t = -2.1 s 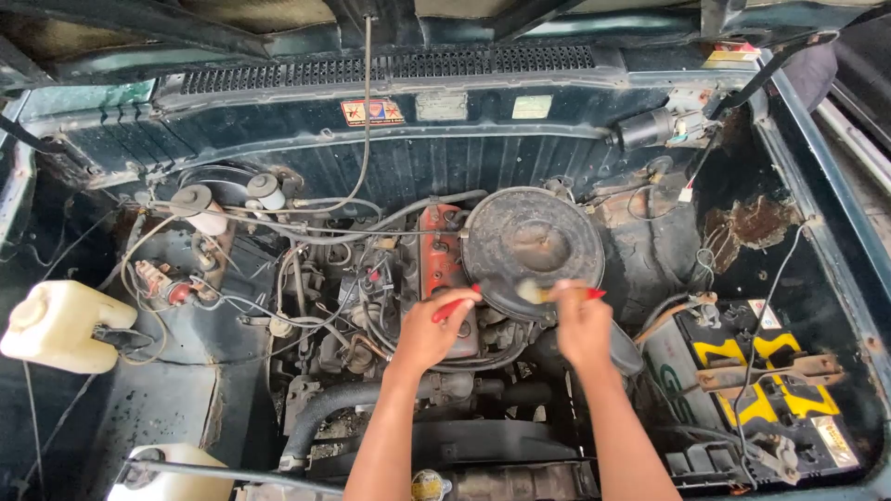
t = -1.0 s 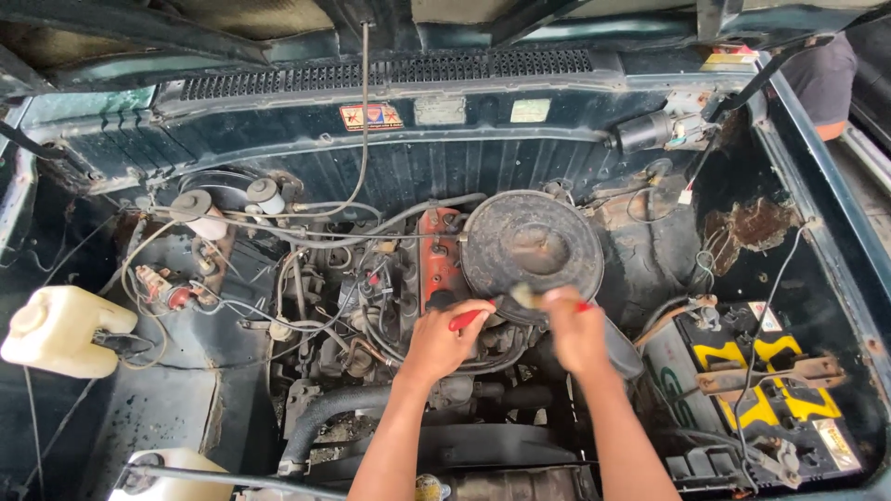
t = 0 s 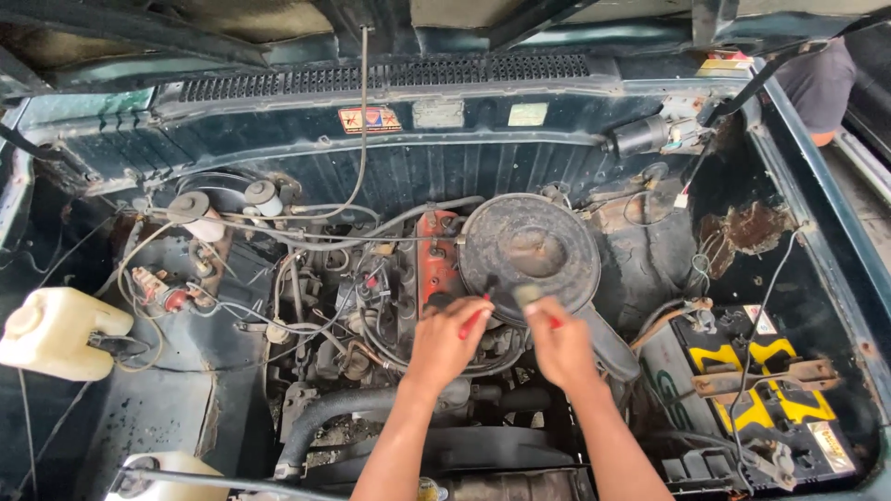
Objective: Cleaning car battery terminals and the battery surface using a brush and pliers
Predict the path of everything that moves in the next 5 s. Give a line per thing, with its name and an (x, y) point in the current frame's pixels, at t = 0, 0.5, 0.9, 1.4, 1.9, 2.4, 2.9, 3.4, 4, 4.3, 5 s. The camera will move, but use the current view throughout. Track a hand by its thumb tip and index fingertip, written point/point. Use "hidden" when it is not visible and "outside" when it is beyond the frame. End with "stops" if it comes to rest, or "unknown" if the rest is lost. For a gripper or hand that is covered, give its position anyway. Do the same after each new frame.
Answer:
red-handled brush with dark bristles: (479, 309) (470, 307) (461, 303) (474, 312) (481, 319) (430, 292) stops
wooden brush with red tip and pale bristles: (540, 308) (573, 296) (580, 301) (562, 300) (535, 308) (580, 298) (641, 303) (635, 298) (620, 312) (626, 309) (638, 318)
left hand: (488, 315)/(493, 307) (481, 310)/(485, 306) (469, 306)/(476, 301) (486, 311)/(492, 309) (491, 316)/(499, 316) (440, 286)/(447, 281) (441, 288)/(450, 287) stops
right hand: (533, 311)/(527, 316) (562, 297)/(566, 302) (592, 294)/(576, 307) (564, 298)/(562, 303) (531, 310)/(524, 312) (571, 294)/(572, 300) (647, 291)/(631, 304) (638, 288)/(626, 299) (628, 304)/(610, 316) (633, 297)/(617, 309) (638, 315)/(636, 327)

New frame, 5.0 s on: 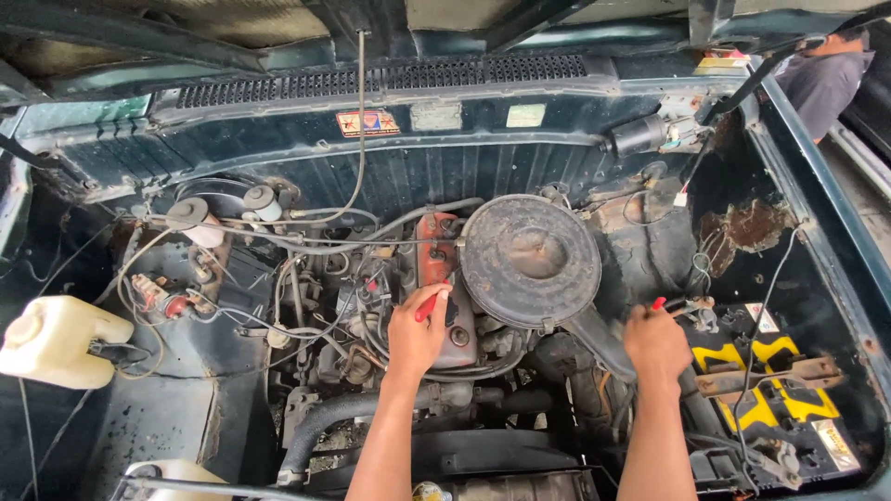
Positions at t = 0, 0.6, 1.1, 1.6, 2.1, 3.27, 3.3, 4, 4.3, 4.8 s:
wooden brush with red tip and pale bristles: (640, 316) (632, 313) (630, 315) (596, 352) (614, 354) (635, 319) (629, 319) (622, 316) stops
right hand: (640, 313)/(638, 325) (626, 312)/(631, 323) (619, 309)/(625, 311) (597, 356)/(584, 363) (607, 371)/(618, 372) (620, 314)/(625, 317) (616, 315)/(623, 318) (619, 316)/(602, 324) stops

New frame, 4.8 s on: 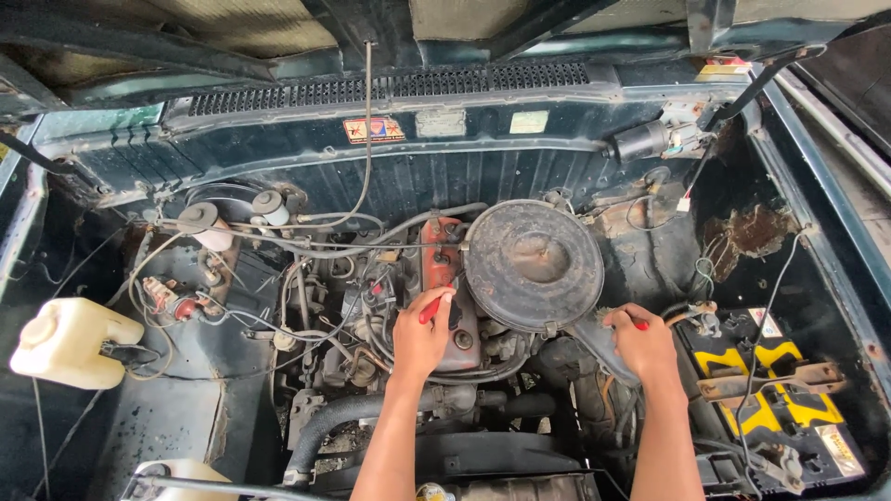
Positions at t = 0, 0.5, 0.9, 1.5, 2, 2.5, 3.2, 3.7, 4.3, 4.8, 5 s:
red-handled brush with dark bristles: (439, 299) (438, 298) (439, 298) (438, 299) (439, 298) (456, 303) (470, 309) stops
wooden brush with red tip and pale bristles: (622, 320) (627, 320) (621, 319) (620, 312) (597, 310) (596, 306) (587, 304) stops
left hand: (445, 294)/(456, 293) (446, 294)/(454, 293) (446, 295)/(454, 292) (446, 294)/(455, 293) (446, 294)/(457, 292) (464, 299)/(474, 294) (475, 306)/(486, 306) stops
right hand: (618, 321)/(601, 328) (624, 317)/(607, 323) (614, 317)/(603, 324) (618, 318)/(600, 317) (601, 319)/(581, 315) (596, 318)/(578, 314) (585, 317)/(570, 314) (579, 322)/(567, 319) stops

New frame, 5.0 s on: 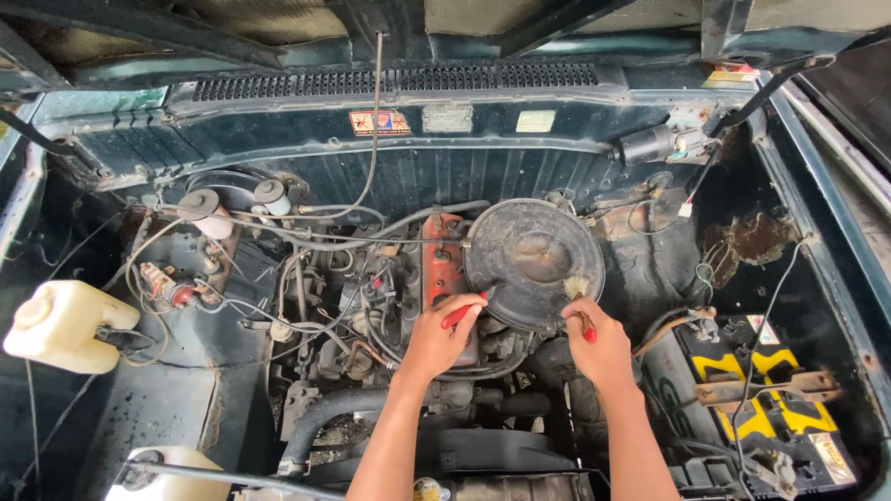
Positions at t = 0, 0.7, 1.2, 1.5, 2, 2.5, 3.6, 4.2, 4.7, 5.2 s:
red-handled brush with dark bristles: (469, 306) (471, 306) (470, 305) (468, 305) (471, 303) (471, 305) (482, 309) (479, 304) (479, 303) (488, 312)
wooden brush with red tip and pale bristles: (582, 308) (583, 306) (583, 306) (586, 302) (559, 310) (547, 304) (663, 474) (637, 486) (636, 485) (603, 394)
left hand: (478, 306)/(489, 302) (479, 305)/(489, 302) (477, 303)/(489, 301) (477, 304)/(487, 301) (479, 305)/(488, 300) (481, 307)/(486, 301) (492, 314)/(496, 302) (488, 310)/(492, 297) (488, 310)/(491, 299) (495, 317)/(503, 306)
right hand: (576, 323)/(565, 320) (576, 323)/(565, 320) (576, 323)/(564, 318) (577, 313)/(568, 308) (550, 320)/(546, 320) (537, 314)/(537, 315) (646, 483)/(629, 469) (625, 487)/(611, 482) (627, 490)/(612, 486) (589, 398)/(577, 389)

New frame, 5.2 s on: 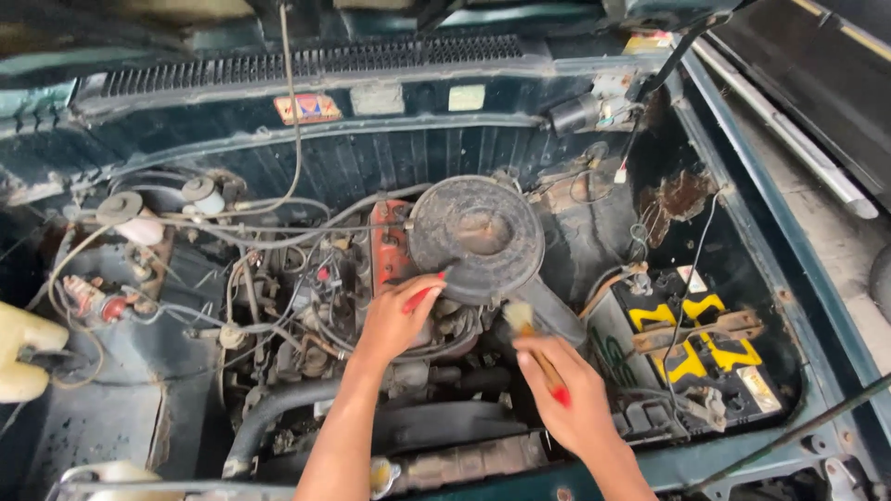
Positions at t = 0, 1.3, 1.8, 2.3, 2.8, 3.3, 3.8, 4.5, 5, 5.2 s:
red-handled brush with dark bristles: (429, 289) (454, 356) (467, 477) outside outside outside outside (751, 403) (783, 419) (794, 432)
wooden brush with red tip and pale bristles: (537, 354) outside (768, 417) (785, 401) (781, 395) (778, 405) (866, 436) (838, 389) (854, 397) (856, 400)
left hand: (436, 294)/(444, 283) (460, 357)/(469, 350) (477, 481)/(491, 466) outside outside outside outside (741, 404)/(751, 387) (793, 408)/(785, 393) (805, 424)/(797, 409)
right hand: (524, 358)/(514, 352) outside (764, 418)/(750, 415) (790, 402)/(767, 389) (788, 403)/(767, 408) (779, 413)/(761, 412) (862, 442)/(836, 421) (855, 402)/(816, 384) (872, 400)/(831, 397) (869, 399)/(831, 397)

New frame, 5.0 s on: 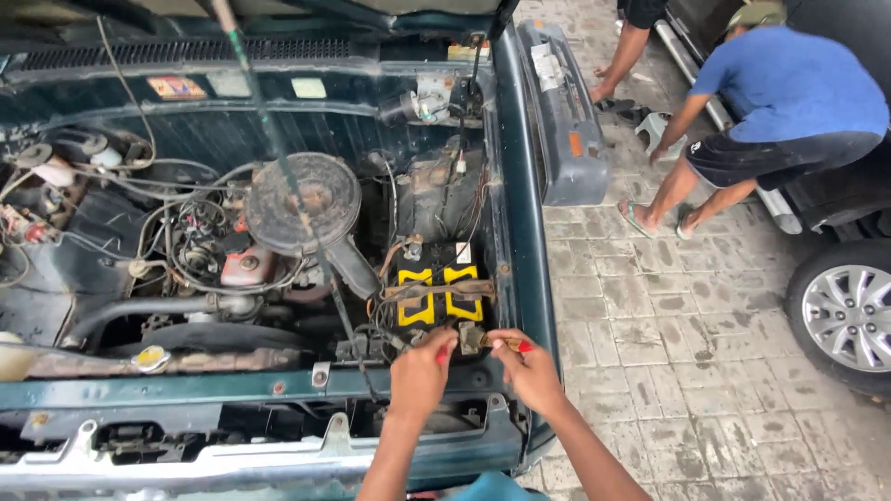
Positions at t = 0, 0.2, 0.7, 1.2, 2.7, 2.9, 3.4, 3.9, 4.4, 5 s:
red-handled brush with dark bristles: (444, 352) (455, 364) (443, 363) (447, 352) (476, 361) (478, 344) (462, 337) (407, 303) (399, 311) (400, 311)
wooden brush with red tip and pale bristles: (494, 341) (497, 343) (501, 345) (511, 315) (464, 290) (455, 281) (463, 272) (430, 255) (416, 289) (423, 295)
left hand: (451, 344)/(456, 335) (461, 358)/(466, 348) (453, 351)/(456, 348) (455, 345)/(454, 334) (475, 347)/(471, 340) (477, 329)/(472, 323) (460, 324)/(455, 317) (404, 296)/(399, 291) (410, 295)/(405, 303) (411, 301)/(411, 307)
right hand: (498, 342)/(486, 341) (499, 342)/(488, 341) (507, 339)/(494, 343) (517, 314)/(501, 315) (463, 287)/(467, 297) (459, 285)/(448, 291) (461, 274)/(457, 284) (431, 258)/(436, 263) (426, 292)/(426, 296) (428, 294)/(428, 301)

